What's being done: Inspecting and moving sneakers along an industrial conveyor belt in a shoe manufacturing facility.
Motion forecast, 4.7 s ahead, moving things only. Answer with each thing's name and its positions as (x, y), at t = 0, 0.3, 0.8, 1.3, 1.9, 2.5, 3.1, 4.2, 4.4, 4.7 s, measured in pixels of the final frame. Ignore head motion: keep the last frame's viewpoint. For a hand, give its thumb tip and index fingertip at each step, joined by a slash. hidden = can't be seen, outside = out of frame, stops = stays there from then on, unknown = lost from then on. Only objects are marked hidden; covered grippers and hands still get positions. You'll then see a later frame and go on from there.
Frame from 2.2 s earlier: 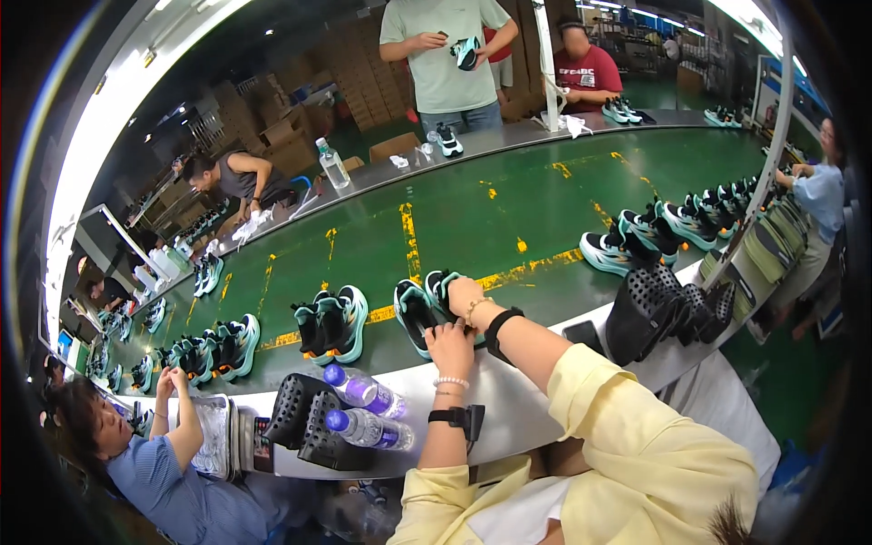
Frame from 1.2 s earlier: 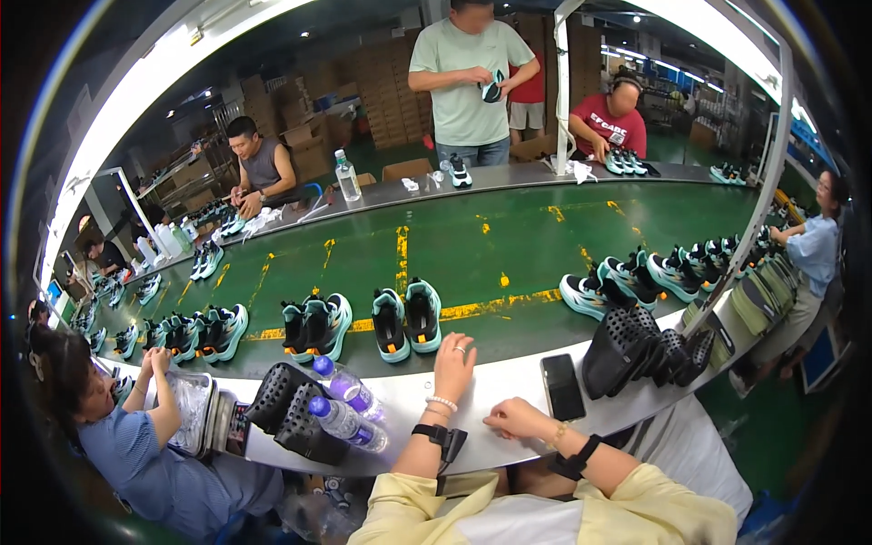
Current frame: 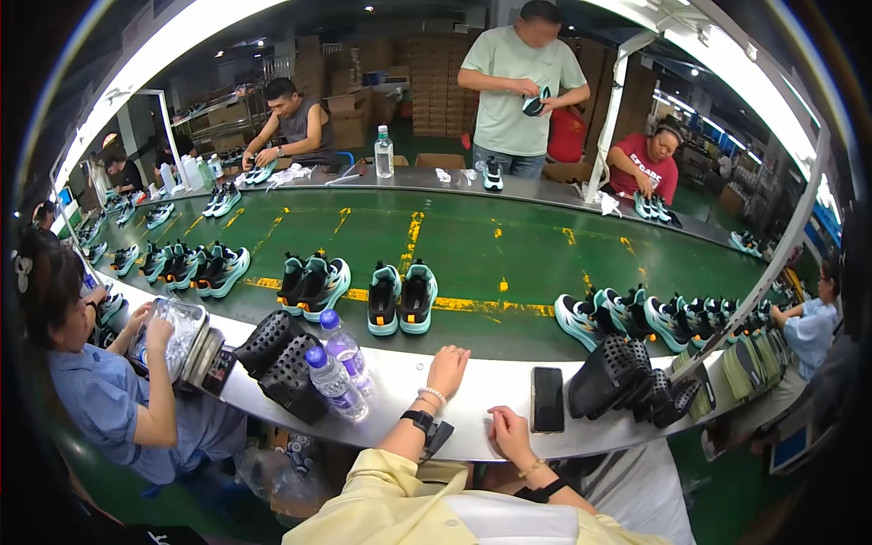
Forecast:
pair of black and mint sneakers: (589, 317) (589, 317) (589, 317) (589, 317) (589, 317) (589, 317) (589, 317) (646, 291) (643, 299) (613, 311)
left hand: (468, 354)/(464, 358) (468, 352)/(464, 358) (468, 352)/(464, 359) (467, 356)/(465, 357) (464, 356)/(463, 358) (469, 354)/(465, 357) (517, 354)/(518, 345) (611, 337)/(610, 316) (598, 345)/(587, 323) (551, 348)/(536, 330)
right hand: (496, 413)/(490, 414) (493, 415)/(488, 417) (492, 417)/(490, 419) (492, 416)/(489, 419) (492, 417)/(489, 420) (500, 417)/(497, 421) (655, 380)/(661, 376) (633, 376)/(651, 367) stops

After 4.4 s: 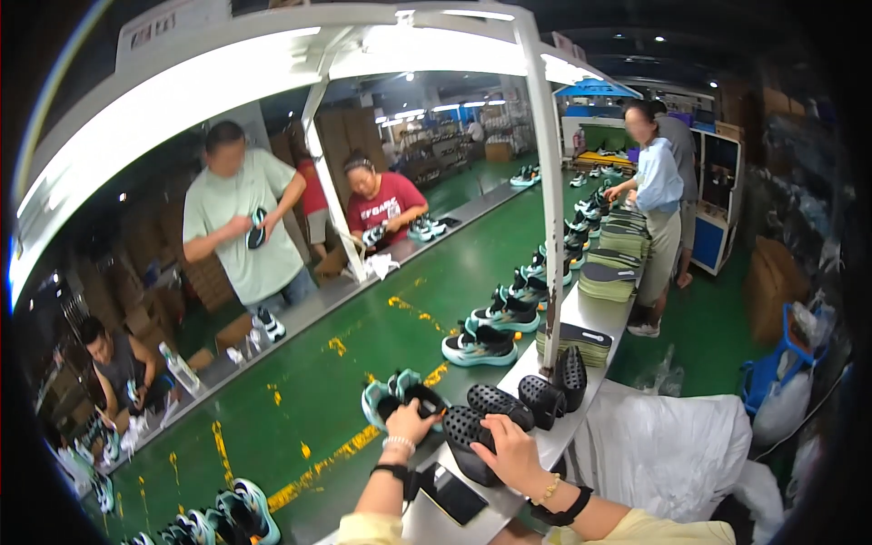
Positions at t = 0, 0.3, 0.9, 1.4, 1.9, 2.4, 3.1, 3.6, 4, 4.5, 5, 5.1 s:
pair of black and mint sneakers: (403, 403) (365, 444) (360, 449) (346, 465) (347, 462) (343, 468) (341, 469) (333, 476) (322, 488) (311, 489) (302, 490) (302, 486)
black perforated shoe insert: (467, 429) (470, 425) (381, 438) (342, 475) hidden hidden hidden hidden hidden hidden hidden hidden
black perforated shoe insert: hidden hidden hidden (462, 428) (462, 428) (472, 420) (483, 411) (491, 401) (499, 394) (459, 376) (346, 463) hidden
left hand: (442, 417)/(418, 406) (402, 459)/(378, 454) (330, 449)/(320, 442) (321, 451)/(325, 462) (324, 455)/(321, 454) (340, 460)/(326, 450) (340, 462)/(319, 447) (331, 461)/(314, 450) (328, 467)/(299, 459) (378, 481)/(359, 474) (374, 488)/(357, 484) (373, 492)/(357, 488)
right hand: (477, 445)/(489, 423) (475, 440)/(497, 421) (383, 456)/(415, 435) (334, 470)/(343, 459) (331, 461)/(341, 462) (412, 455)/(407, 446) (516, 406)/(523, 383) (525, 400)/(527, 368) (535, 385)/(531, 362) (457, 403)/(467, 378) (344, 465)/(347, 459) (345, 461)/(347, 460)

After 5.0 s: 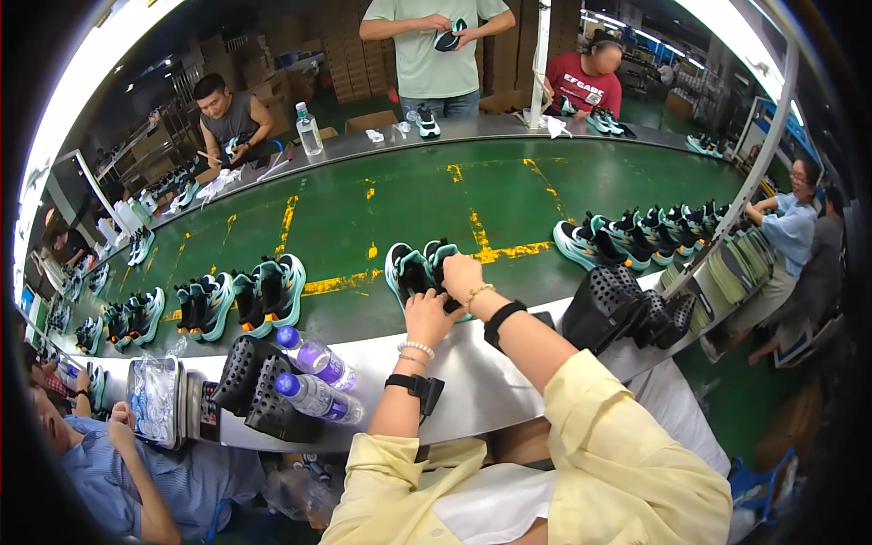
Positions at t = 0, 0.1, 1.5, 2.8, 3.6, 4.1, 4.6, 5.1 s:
pair of black and mint sneakers: (425, 277) (421, 273) (308, 343) stops
left hand: (463, 311)/(448, 300) (458, 315)/(445, 304) (462, 325)/(462, 320) (467, 328)/(466, 322) (470, 329)/(468, 322) stops
right hand: (447, 277)/(453, 272) (447, 274)/(449, 275) (489, 370)/(483, 378) (497, 368)/(493, 370) (499, 368)/(495, 374) (503, 364)/(494, 368) (507, 364)/(496, 369) unknown

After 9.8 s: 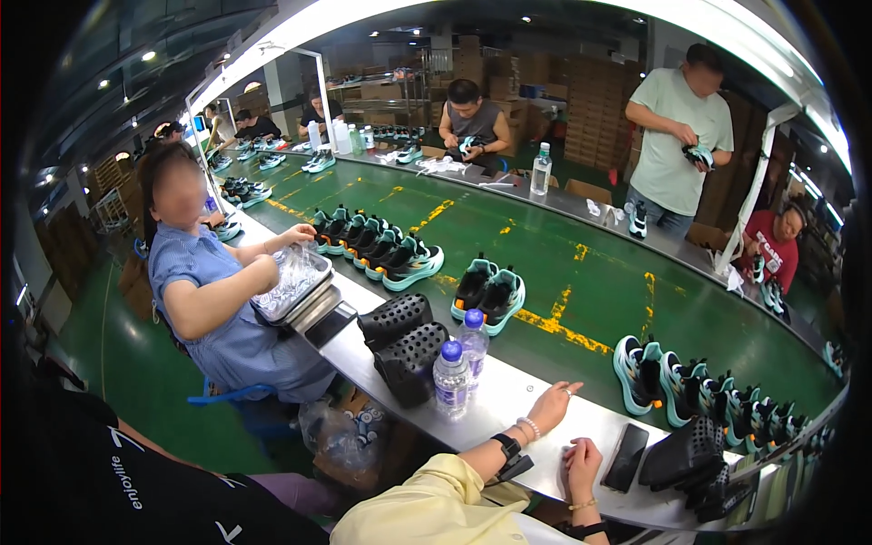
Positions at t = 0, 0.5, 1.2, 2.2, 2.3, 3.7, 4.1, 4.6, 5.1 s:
pair of black and mint sneakers: (639, 373) (639, 373) (639, 373) (639, 373) (639, 373) (639, 373) (639, 373) (614, 357) (660, 355)
left hand: (566, 396)/(578, 383) (568, 402)/(577, 401) (569, 402)/(569, 404) (574, 402)/(575, 403) (575, 401)/(576, 402) (575, 402)/(574, 404) (570, 407)/(569, 409) (603, 407)/(611, 379) (621, 404)/(618, 391)

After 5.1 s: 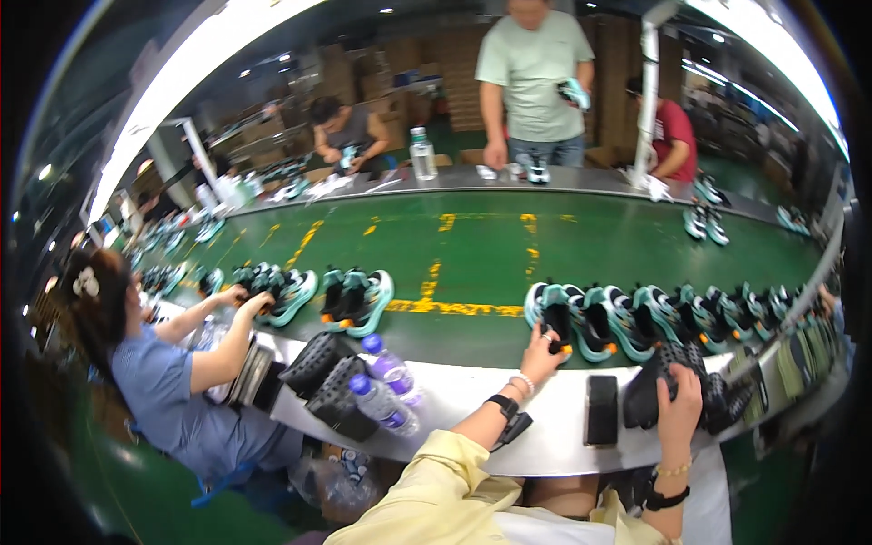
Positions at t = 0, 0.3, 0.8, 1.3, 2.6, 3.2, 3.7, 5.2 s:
pair of black and mint sneakers: (552, 316) (603, 314) (608, 329) (604, 327) (590, 318) (590, 319) (576, 321) (563, 309)
black perforated shoe insert: (664, 373) (668, 368) (673, 362) (597, 335) hidden hidden hidden hidden
left hand: (562, 351)/(554, 340) (564, 351)/(556, 341) (546, 305)/(534, 284) (543, 294)/(533, 300) (544, 321)/(531, 301) (530, 324)/(523, 307) (544, 322)/(534, 298) (566, 352)/(559, 343)
right hand: (665, 381)/(675, 368) (681, 368)/(696, 367) (666, 375)/(687, 384) (602, 346)/(626, 346) (569, 355)/(574, 337) (704, 380)/(718, 369) (708, 392)/(721, 376) (559, 315)/(560, 315)

